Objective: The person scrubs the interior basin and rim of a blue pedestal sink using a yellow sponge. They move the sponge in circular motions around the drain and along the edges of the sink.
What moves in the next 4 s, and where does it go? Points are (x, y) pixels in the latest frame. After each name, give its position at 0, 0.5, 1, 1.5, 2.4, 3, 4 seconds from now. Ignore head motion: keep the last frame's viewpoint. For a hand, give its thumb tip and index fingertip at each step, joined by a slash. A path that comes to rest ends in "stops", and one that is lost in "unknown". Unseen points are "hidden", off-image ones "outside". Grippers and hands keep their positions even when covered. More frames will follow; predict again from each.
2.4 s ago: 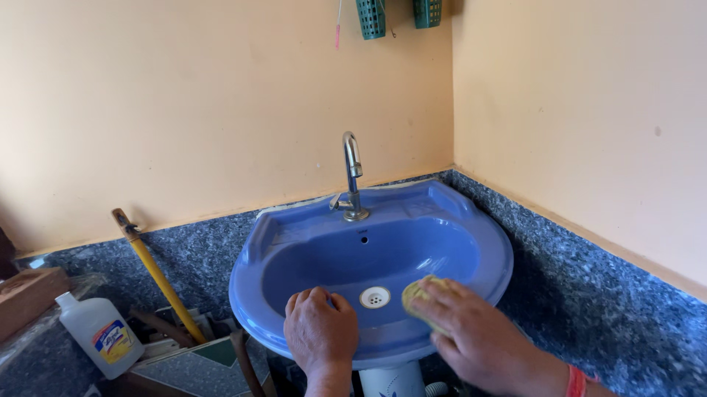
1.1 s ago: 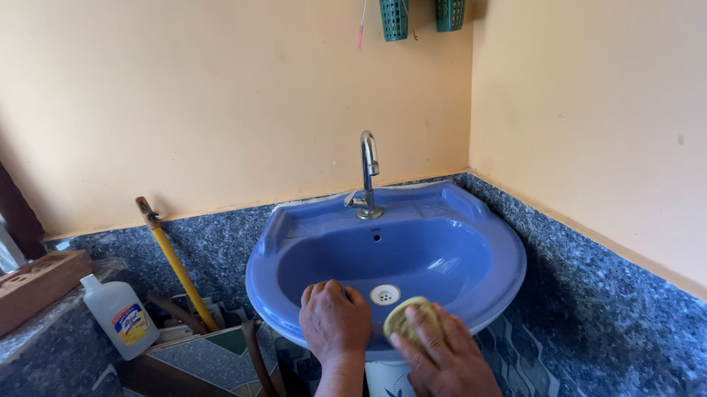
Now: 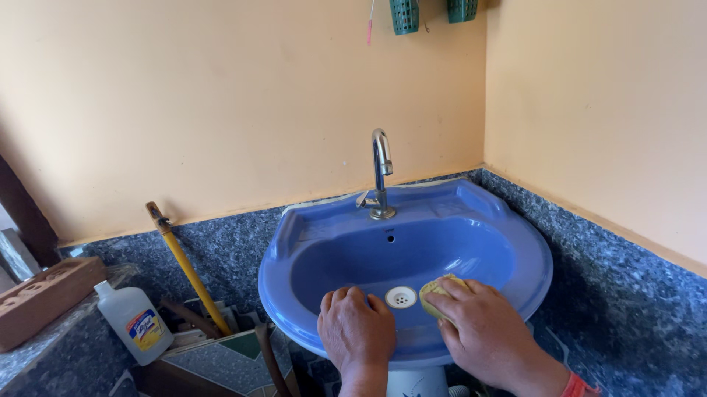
yellow sponge: (442, 298) (423, 305) (422, 324) (426, 323) (434, 321) (491, 290) (494, 275)
left hand: (369, 297)/(364, 303) (379, 299)/(367, 307) (383, 314)/(365, 321) (384, 304)/(372, 312) (368, 291)/(365, 294) (372, 294)/(368, 298) (360, 289)/(361, 298)
right hand: (444, 322)/(426, 292) (434, 330)/(420, 295) (440, 335)/(429, 326) unknown

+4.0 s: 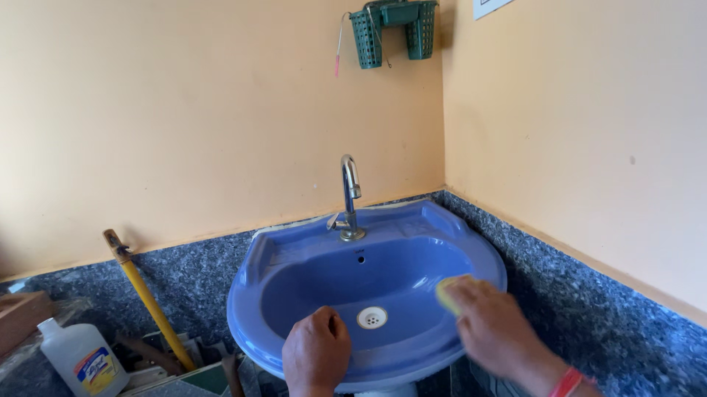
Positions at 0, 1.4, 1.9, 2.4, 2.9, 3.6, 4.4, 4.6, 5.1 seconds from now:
yellow sponge: (454, 294) (418, 318) (455, 289) (456, 280) (431, 315) (453, 302) (416, 320) (460, 292) (418, 324)
left hand: (333, 317)/(334, 325) (333, 318)/(333, 327) (334, 319)/(334, 327) (333, 320)/(334, 329) (334, 319)/(333, 329) (350, 324)/(345, 328) (352, 321)/(351, 335) stops
right hand: (459, 321)/(444, 287) (433, 330)/(416, 303) (454, 312)/(441, 287) (450, 301)/(441, 281) (447, 327)/(424, 300) (449, 321)/(441, 295) (426, 339)/(414, 308) (450, 312)/(447, 291) (432, 340)/(424, 307)

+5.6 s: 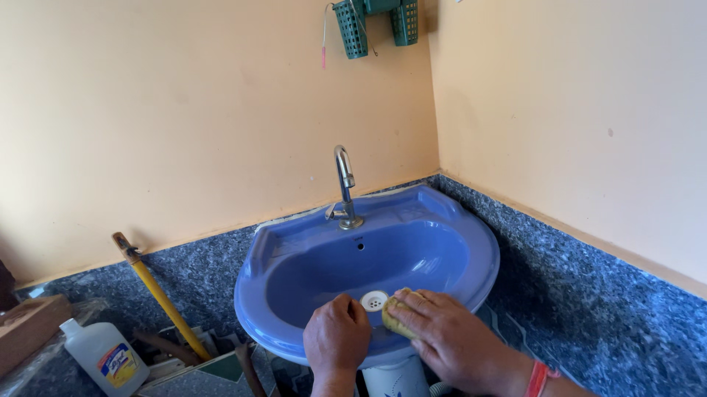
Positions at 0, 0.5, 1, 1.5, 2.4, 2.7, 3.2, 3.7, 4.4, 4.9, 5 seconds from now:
yellow sponge: (401, 315) (405, 306) (447, 263) (456, 266) (429, 282) (454, 260) (430, 279) (398, 315) (434, 291) (441, 292) (445, 294)
right hand: (424, 323)/(406, 293) (421, 318)/(403, 288) (443, 286)/(430, 264) (444, 292)/(434, 265) (438, 300)/(423, 272) (442, 291)/(431, 265) (437, 298)/(423, 268) (423, 323)/(400, 287) (455, 316)/(421, 278) (481, 301)/(443, 278) (473, 304)/(445, 280)

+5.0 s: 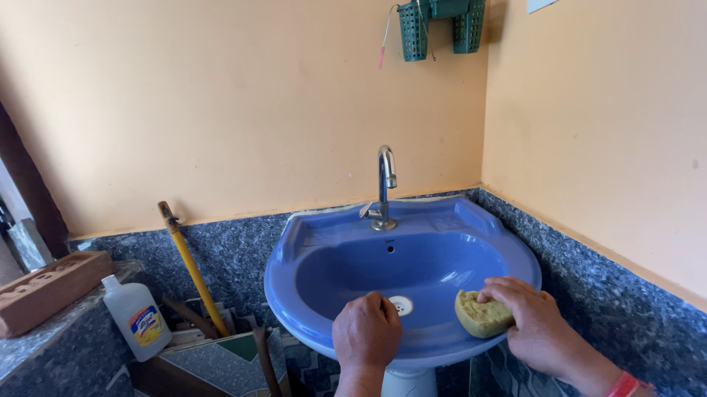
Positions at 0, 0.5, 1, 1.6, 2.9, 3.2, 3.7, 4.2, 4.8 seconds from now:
yellow sponge: (484, 313) (479, 305) (500, 294) (459, 340) (439, 318) (435, 313) (439, 310) (441, 318) (428, 327)
right hand: (514, 328)/(485, 298) (446, 324)/(471, 293) (472, 314)/(486, 283) (452, 344)/(446, 299) (436, 316)/(461, 322) (431, 306)/(443, 314) (435, 308)/(449, 314) (437, 321)/(429, 318) (425, 335)/(428, 299)

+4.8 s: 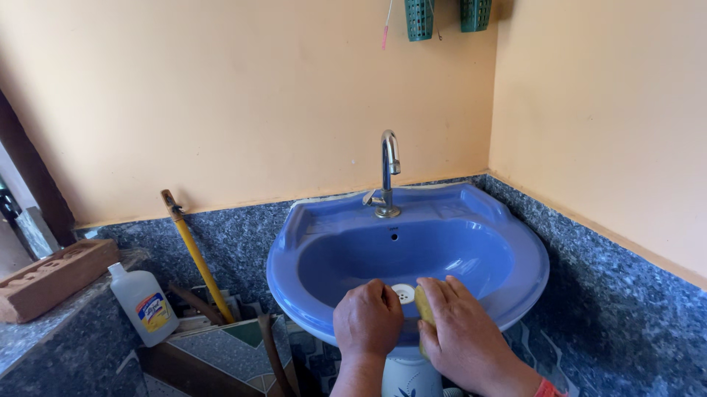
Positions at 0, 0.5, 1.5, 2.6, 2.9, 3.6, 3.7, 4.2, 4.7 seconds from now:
yellow sponge: (428, 312) (433, 318) (441, 317) (463, 311) (476, 317) (484, 304) (482, 305) (485, 297) (493, 287)
left hand: (387, 285)/(384, 301) (387, 285)/(383, 300) (387, 284)/(384, 299) (388, 285)/(386, 299) (388, 286)/(387, 301) (403, 288)/(396, 301) (416, 286)/(406, 297) (461, 286)/(452, 301) (462, 287)/(454, 304)
right hand: (424, 320)/(428, 285) (418, 303)/(417, 285) (431, 310)/(428, 291) (453, 303)/(446, 293) (480, 332)/(476, 286) (478, 301)/(469, 279) (474, 297)/(468, 284) (479, 282)/(467, 272) (486, 276)/(475, 261)

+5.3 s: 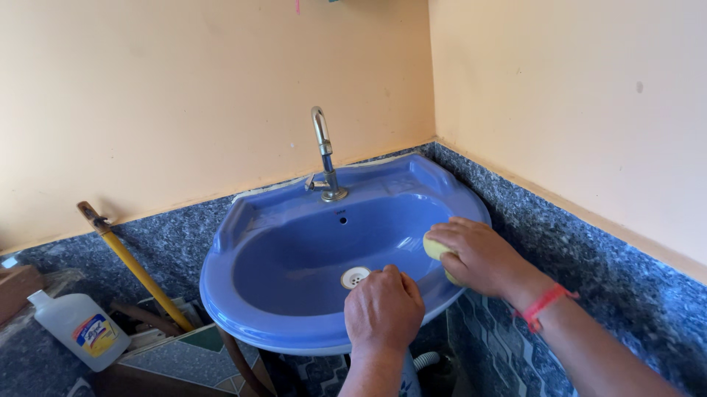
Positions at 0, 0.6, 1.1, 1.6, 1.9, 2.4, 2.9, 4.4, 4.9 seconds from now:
yellow sponge: (443, 255) (464, 259) (462, 232) (458, 230) (469, 237) (476, 226) (484, 221) (445, 261) (392, 310)
left hand: (404, 275)/(397, 293) (407, 275)/(399, 292) (409, 275)/(400, 290) (444, 259)/(424, 275) (444, 258)/(428, 274) (445, 255)/(434, 272) (448, 257)/(437, 275) (353, 276)/(346, 267) (341, 279)/(328, 262)
right hand: (445, 256)/(431, 235) (467, 262)/(454, 231) (468, 244)/(455, 218) (465, 233)/(449, 215) (483, 246)/(467, 220) (485, 232)/(475, 205) (486, 221)/(476, 198) (446, 277)/(440, 246) (401, 311)/(388, 268)

